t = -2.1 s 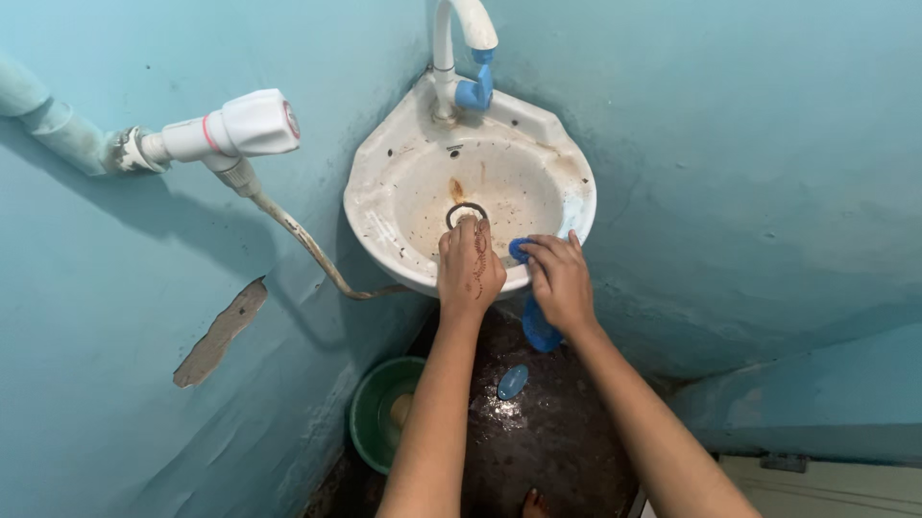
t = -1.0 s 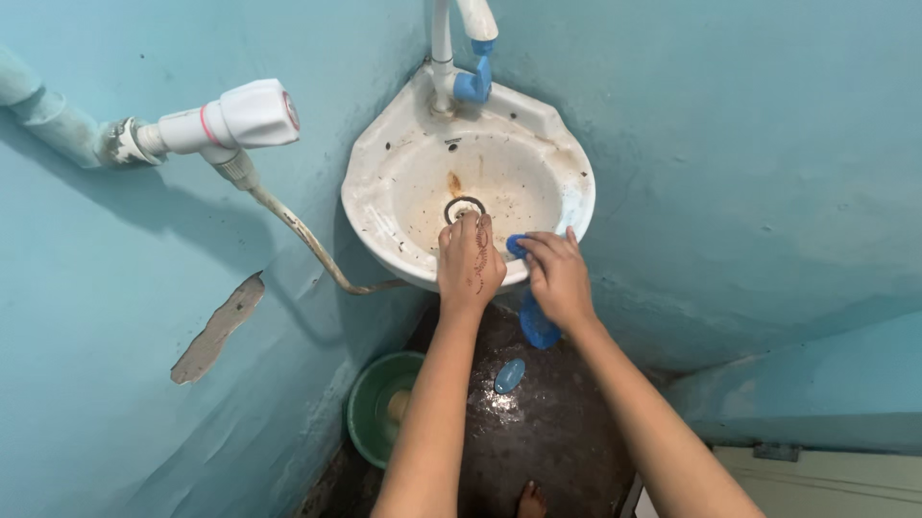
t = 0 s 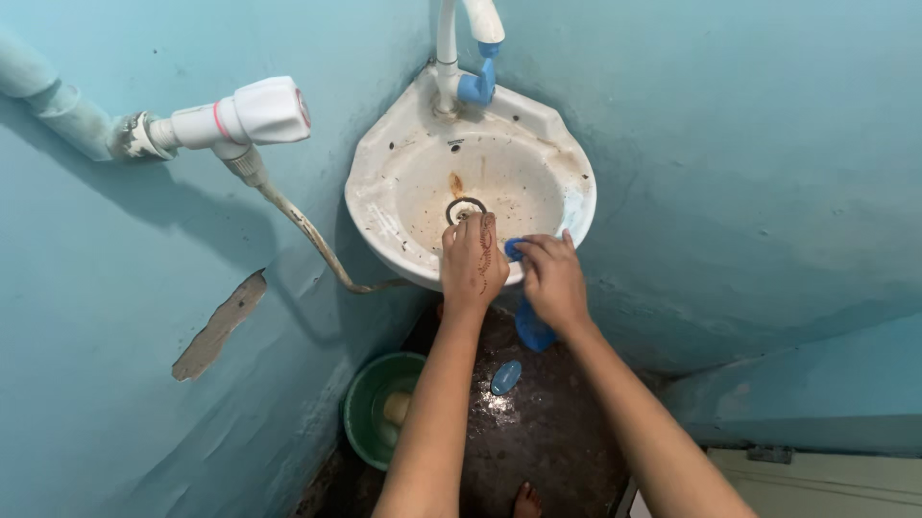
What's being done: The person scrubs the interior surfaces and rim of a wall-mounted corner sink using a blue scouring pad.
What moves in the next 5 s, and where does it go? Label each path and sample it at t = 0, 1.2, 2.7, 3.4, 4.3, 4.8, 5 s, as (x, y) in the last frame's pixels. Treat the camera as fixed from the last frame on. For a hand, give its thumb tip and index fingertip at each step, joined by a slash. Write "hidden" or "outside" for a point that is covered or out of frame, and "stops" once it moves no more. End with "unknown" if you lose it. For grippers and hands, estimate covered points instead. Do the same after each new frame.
blue scouring pad: (529, 314) (522, 317) (541, 311) (518, 317) (534, 316) (507, 325) (526, 320)
right hand: (527, 260)/(517, 246) (524, 263)/(519, 246) (536, 264)/(533, 252) (515, 268)/(519, 258) (533, 262)/(523, 249) (502, 274)/(501, 261) (523, 277)/(515, 258)

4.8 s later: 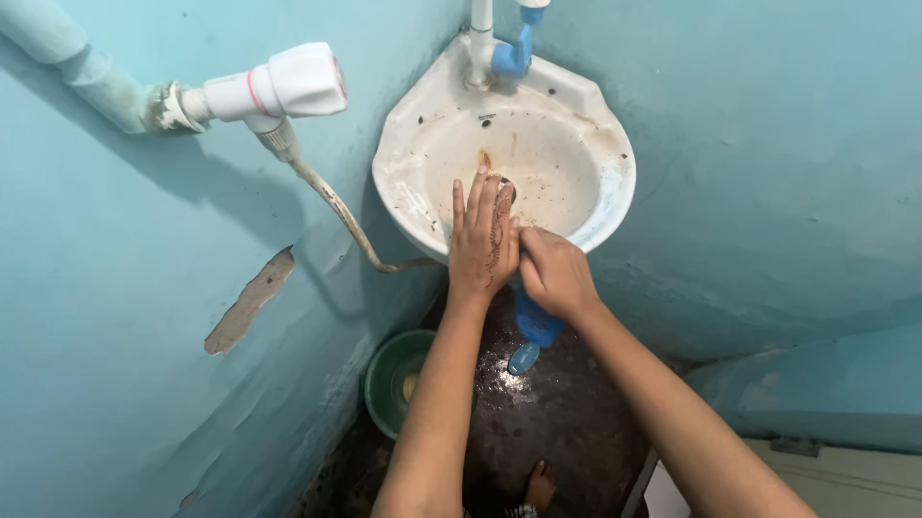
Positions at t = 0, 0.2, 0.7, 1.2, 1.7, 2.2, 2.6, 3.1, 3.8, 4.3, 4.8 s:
blue scouring pad: (530, 309) (550, 304) (542, 304) (546, 307) (557, 303) (534, 309) (557, 305) (548, 306) (573, 303) (545, 314) (566, 310)
right hand: (527, 256)/(526, 243) (549, 260)/(541, 241) (544, 255)/(540, 247) (538, 260)/(533, 253) (557, 253)/(552, 250) (529, 261)/(523, 251) (553, 260)/(547, 252) (549, 260)/(542, 253) (567, 258)/(554, 251) (540, 267)/(526, 252) (559, 265)/(543, 251)

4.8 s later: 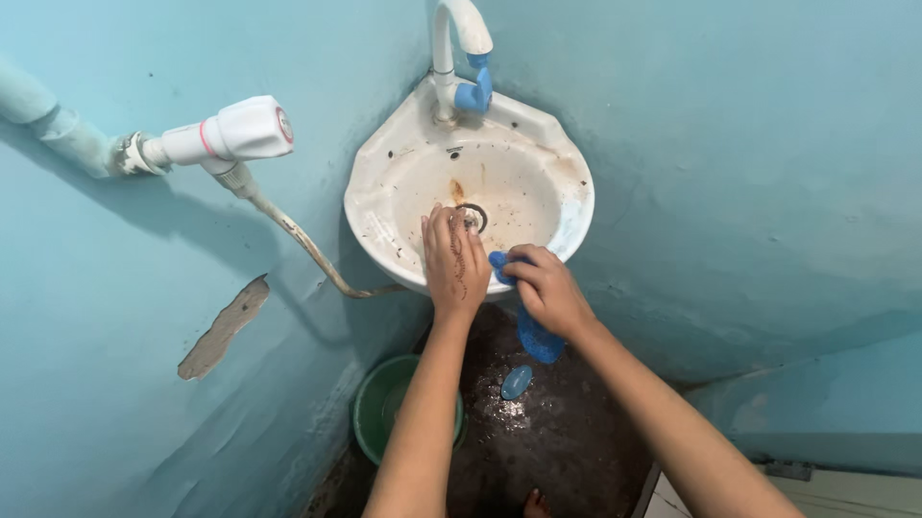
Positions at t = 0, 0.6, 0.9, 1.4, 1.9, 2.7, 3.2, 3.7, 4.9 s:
blue scouring pad: (532, 325) (513, 322) (515, 324) (541, 313) (514, 323) (532, 320) (504, 328) (533, 319) (552, 314)
right hand: (523, 282)/(508, 269) (510, 283)/(497, 273) (509, 289)/(494, 274) (538, 270)/(531, 269) (513, 281)/(501, 279) (529, 277)/(519, 275) (506, 287)/(497, 280) (532, 274)/(527, 274) (548, 269)/(541, 269)

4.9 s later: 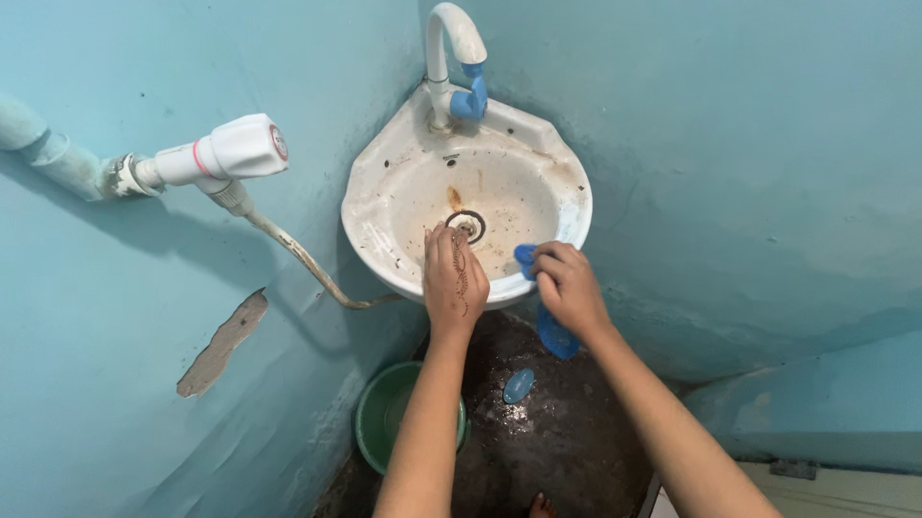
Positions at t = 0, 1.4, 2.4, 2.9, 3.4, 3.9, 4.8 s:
blue scouring pad: (550, 319) (541, 317) (531, 325) (542, 310) (533, 314) (550, 300) (561, 303)
left hand: (466, 250)/(463, 231) (464, 252)/(464, 235) (466, 253)/(463, 235) (467, 253)/(464, 231) (522, 250)/(517, 224) (528, 261)/(524, 235) (525, 266)/(518, 230)
right hand: (545, 275)/(538, 274) (548, 278)/(535, 274) (538, 279)/(533, 269) (551, 261)/(550, 250) (539, 273)/(537, 262) (558, 248)/(552, 250) (558, 263)/(550, 256)

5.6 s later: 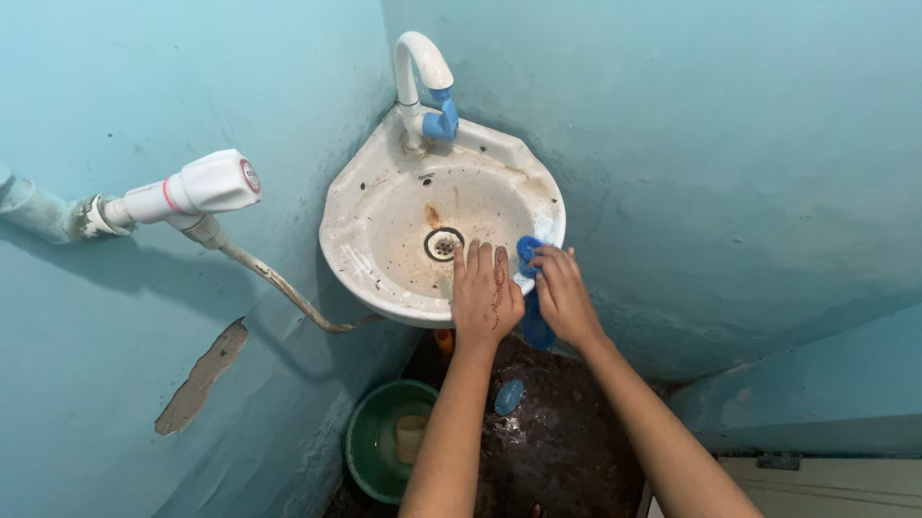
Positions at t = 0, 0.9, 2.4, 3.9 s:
blue scouring pad: (532, 311) (551, 289) (543, 304) (552, 299)
left hand: (506, 280)/(496, 249) (509, 280)/(499, 254) (531, 288)/(514, 255) (537, 302)/(506, 243)
right hand: (543, 274)/(534, 266) (550, 244)/(542, 232) (542, 260)/(537, 239) (534, 253)/(533, 229)

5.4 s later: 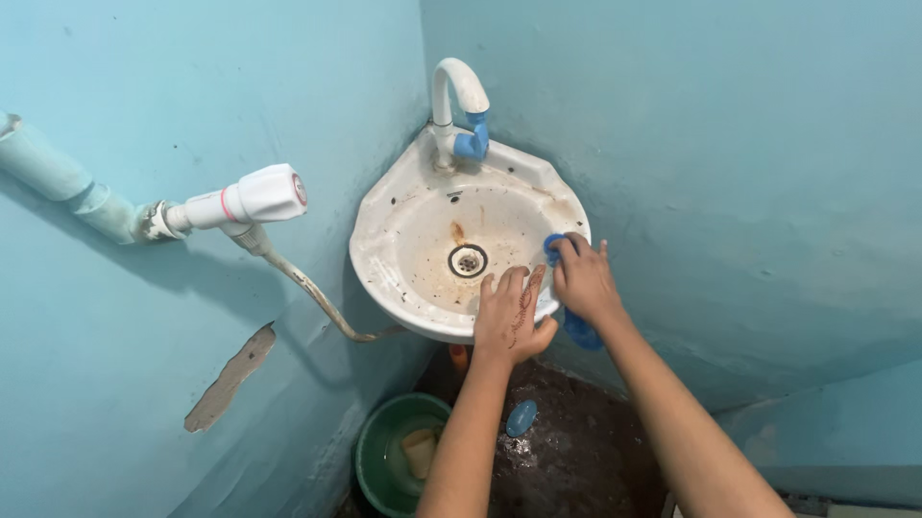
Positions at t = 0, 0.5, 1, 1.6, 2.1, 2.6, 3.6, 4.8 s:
blue scouring pad: (572, 315) (564, 328) (558, 329) (569, 323) (547, 338) (568, 322) (546, 357) (534, 358)
left hand: (548, 319)/(537, 266) (545, 311)/(537, 261) (532, 296)/(522, 261) (531, 295)/(524, 261) (531, 295)/(528, 260) (492, 288)/(489, 260) (484, 289)/(488, 264) (483, 288)/(486, 263)
right hand: (561, 265)/(554, 245) (558, 279)/(561, 261) (560, 282)/(555, 270) (562, 270)/(561, 259) (548, 290)/(549, 274) (564, 271)/(560, 260) (543, 302)/(537, 290) (535, 301)/(533, 295)

